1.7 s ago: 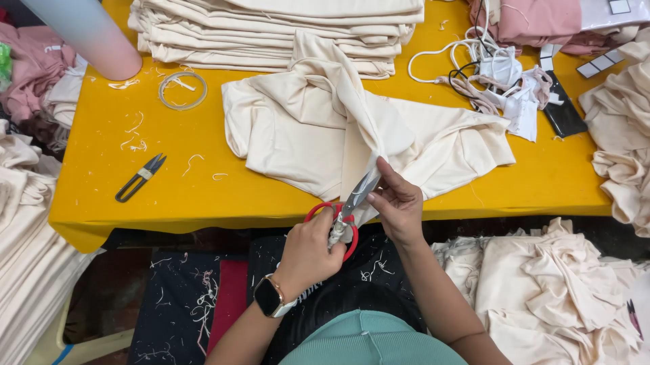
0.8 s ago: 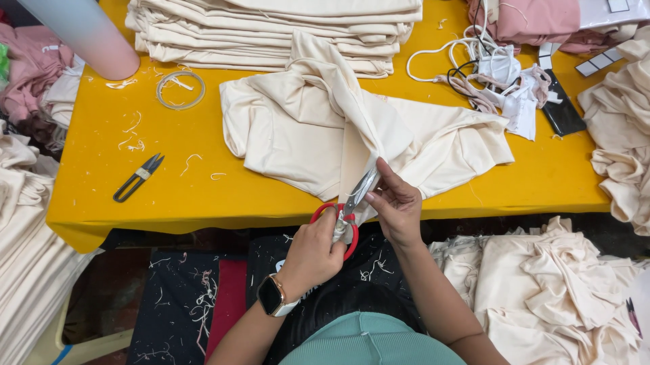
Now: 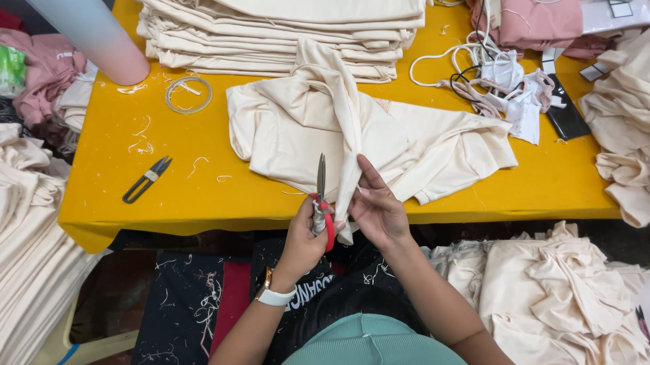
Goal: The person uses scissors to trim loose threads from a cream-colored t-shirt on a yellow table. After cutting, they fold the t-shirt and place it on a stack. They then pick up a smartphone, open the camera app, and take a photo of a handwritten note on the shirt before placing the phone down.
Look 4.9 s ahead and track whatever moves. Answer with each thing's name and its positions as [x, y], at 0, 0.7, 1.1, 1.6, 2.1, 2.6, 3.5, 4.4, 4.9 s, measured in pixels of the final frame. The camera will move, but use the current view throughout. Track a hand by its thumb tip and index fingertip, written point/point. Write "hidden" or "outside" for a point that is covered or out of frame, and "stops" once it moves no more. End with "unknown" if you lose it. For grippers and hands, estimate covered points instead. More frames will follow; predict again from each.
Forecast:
red-handled scissors: [321, 203] [328, 220] [333, 218] [337, 218] [333, 220] [338, 219] [339, 219] [347, 213] [329, 202]
left hand: [345, 222]/[331, 211] [317, 247]/[318, 224] [324, 245]/[325, 219] [327, 245]/[328, 220] [323, 249]/[326, 225] [326, 248]/[332, 222] [328, 251]/[332, 225] [336, 247]/[340, 221] [340, 226]/[332, 202]
right hand: [362, 196]/[360, 161] [351, 199]/[369, 160] [355, 199]/[373, 161] [357, 200]/[376, 161] [359, 199]/[376, 163] [361, 197]/[378, 161] [365, 197]/[381, 166] [367, 198]/[384, 163] [355, 206]/[371, 166]

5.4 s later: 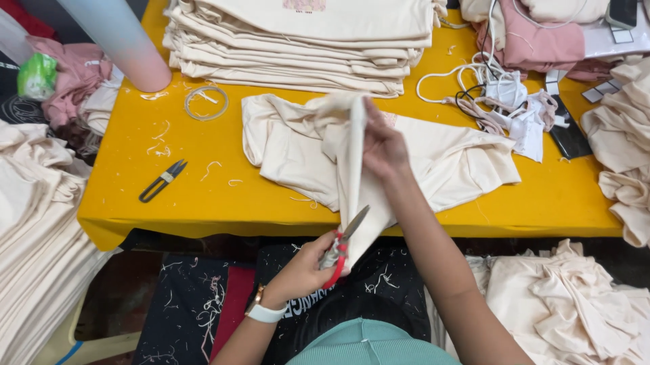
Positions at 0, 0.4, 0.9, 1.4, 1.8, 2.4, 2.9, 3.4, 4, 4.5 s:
red-handled scissors: [341, 241] [307, 217] [321, 218] [340, 233] [358, 235] [362, 234] [364, 230] [367, 226] stops
left hand: [349, 272]/[348, 253] [316, 241]/[312, 227] [327, 236]/[321, 222] [338, 259]/[337, 241] [346, 262]/[351, 238] [349, 263]/[355, 241] [352, 261]/[358, 236] [355, 256]/[360, 228] stops
right hand: [368, 123]/[365, 101] [421, 126]/[428, 100] [365, 199]/[374, 169] [373, 215]/[392, 184] [382, 218]/[402, 186] [389, 214]/[408, 188] [390, 214]/[406, 190] [385, 216]/[404, 184] [389, 212]/[407, 181] [395, 205]/[403, 186]

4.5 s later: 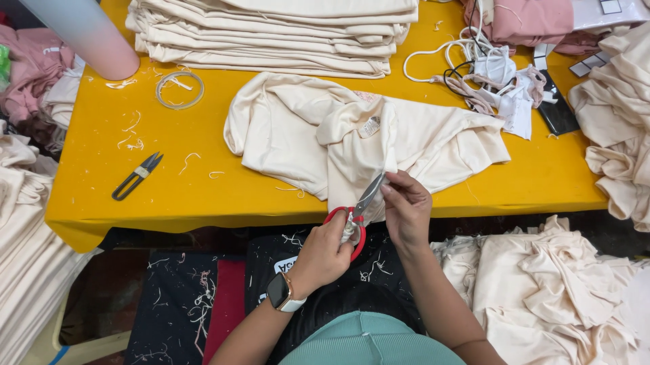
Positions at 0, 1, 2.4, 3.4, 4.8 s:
right hand: [383, 191]/[391, 171] [380, 197]/[395, 165] [378, 194]/[395, 161] [378, 197]/[395, 161] [374, 194]/[399, 153]

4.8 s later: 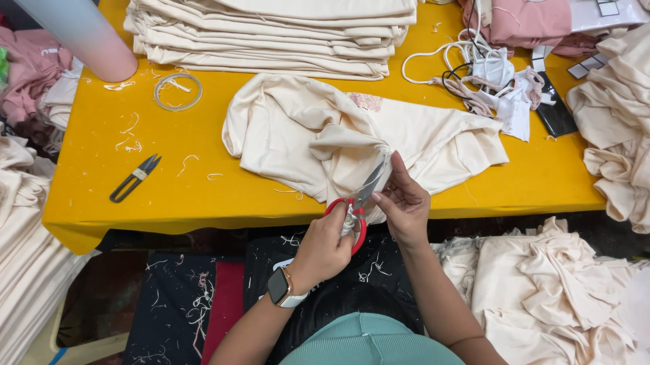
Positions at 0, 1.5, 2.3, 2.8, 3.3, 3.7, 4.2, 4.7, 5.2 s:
red-handled scissors: [356, 206] [356, 200] [355, 202] [352, 202] [351, 206] [352, 207] [350, 209] [365, 161] [162, 160]
cream t-shirt: [361, 141] [361, 139] [360, 141] [360, 141] [361, 142] [362, 142] [362, 146] [368, 150] [345, 172]
left hand: [349, 235]/[354, 215] [352, 234]/[352, 206] [352, 232]/[353, 204] [352, 235]/[353, 207] [344, 236]/[349, 209] [351, 237]/[352, 215] [346, 239]/[358, 218] [346, 164]/[366, 150] [207, 167]/[200, 155]
right hand: [372, 196]/[397, 155] [377, 195]/[380, 175] [378, 198]/[376, 178] [374, 199]/[378, 175] [374, 200]/[377, 176] [374, 200]/[376, 179] [375, 204]/[374, 183] [382, 190]/[406, 173] [382, 250]/[370, 241]

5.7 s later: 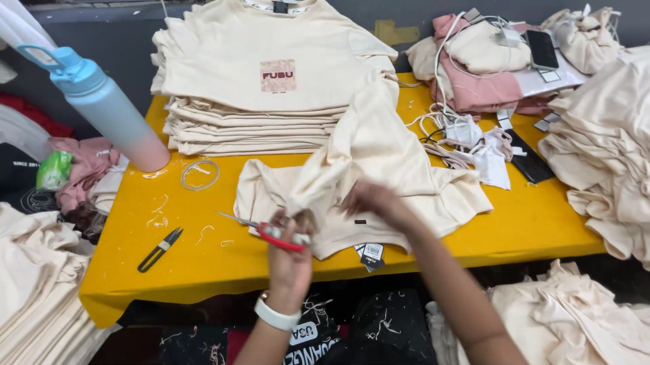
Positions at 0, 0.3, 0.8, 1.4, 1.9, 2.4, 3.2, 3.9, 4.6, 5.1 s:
red-handled scissors: [266, 229] [317, 271] [331, 230] [334, 273] [342, 265] [344, 268] [346, 263] [347, 261] [350, 257] [351, 257]
cream t-shirt: [364, 177] [365, 190] [366, 190] [353, 198] stops
left hand: [294, 223]/[284, 212] [341, 272]/[342, 268] [343, 242]/[338, 234] [329, 299]/[325, 289] [338, 293]/[331, 280] [336, 294]/[335, 287] [339, 293]/[338, 280] [340, 292]/[340, 278] [346, 289]/[346, 276] [346, 287]/[350, 269]
right hand: [358, 189]/[348, 206] [367, 242]/[379, 235] [387, 223]/[398, 194] [359, 246]/[370, 209] [362, 247]/[372, 212] [365, 243]/[374, 215] [365, 245]/[376, 213] [364, 245]/[375, 213] [361, 251]/[375, 214] [361, 252]/[374, 216]

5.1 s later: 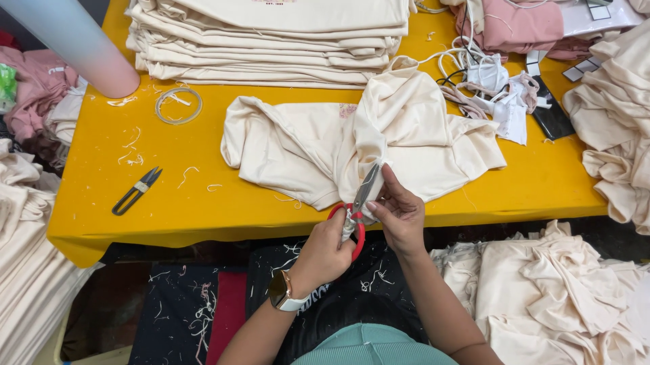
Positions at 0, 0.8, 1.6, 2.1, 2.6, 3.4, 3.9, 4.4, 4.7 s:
red-handled scissors: [356, 210] [361, 208] [314, 211] [328, 229] [341, 226] [347, 221] stops
left hand: [349, 242]/[354, 222] [351, 240]/[358, 227] [339, 227]/[327, 215] [320, 253]/[320, 235] [330, 255]/[333, 231] [340, 251]/[340, 229] stops
right hand: [368, 206]/[387, 167] [371, 209]/[389, 172] [352, 216]/[353, 179] [355, 208]/[374, 166] [359, 211]/[379, 172] [362, 209]/[379, 171] [364, 208]/[381, 169] [367, 205]/[383, 170] [370, 202]/[384, 170]

